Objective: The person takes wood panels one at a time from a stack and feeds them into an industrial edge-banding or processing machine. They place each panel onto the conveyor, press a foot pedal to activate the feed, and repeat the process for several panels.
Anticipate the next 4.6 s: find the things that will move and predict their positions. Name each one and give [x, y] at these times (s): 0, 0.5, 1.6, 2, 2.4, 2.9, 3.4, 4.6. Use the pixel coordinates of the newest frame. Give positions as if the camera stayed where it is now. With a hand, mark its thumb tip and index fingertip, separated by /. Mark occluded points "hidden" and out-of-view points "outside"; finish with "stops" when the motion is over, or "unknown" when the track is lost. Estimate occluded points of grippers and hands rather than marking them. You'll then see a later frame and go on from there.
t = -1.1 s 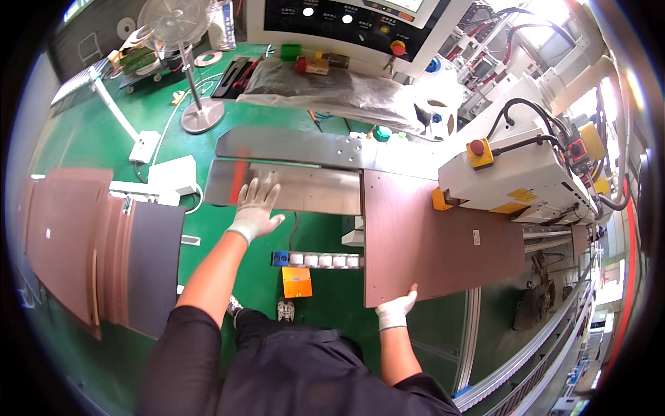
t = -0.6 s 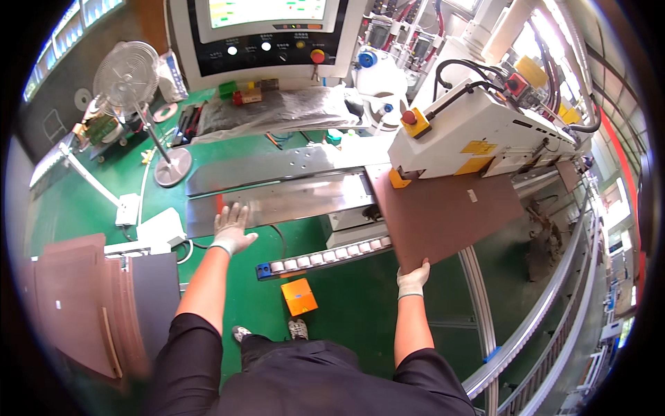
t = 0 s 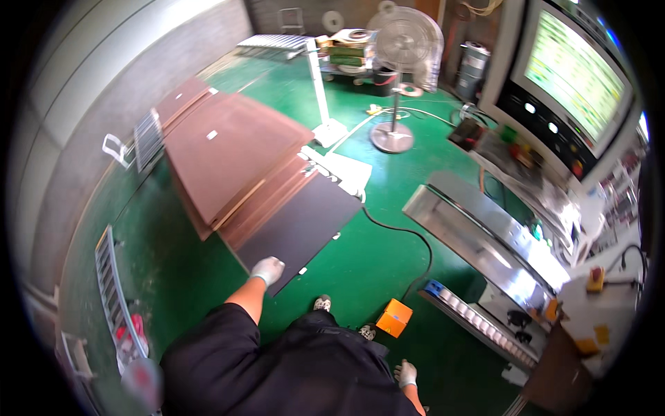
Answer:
brown wood panel with white label: [229, 149] [221, 150] [237, 187] [264, 202] [289, 217] [358, 251] [426, 290] [473, 314]
left hand: [281, 262]/[277, 263] [219, 220]/[225, 229] [239, 252]/[252, 254] [198, 241]/[211, 240] [190, 231]/[202, 234] [222, 239]/[236, 241] [268, 257]/[283, 260] [361, 351]/[352, 360]
right hand: [403, 358]/[400, 361] [412, 301]/[409, 302] [308, 255]/[309, 255] [349, 288]/[347, 290] [367, 317]/[365, 316] [416, 355]/[409, 353] [449, 390]/[448, 379] [499, 414]/[496, 402]

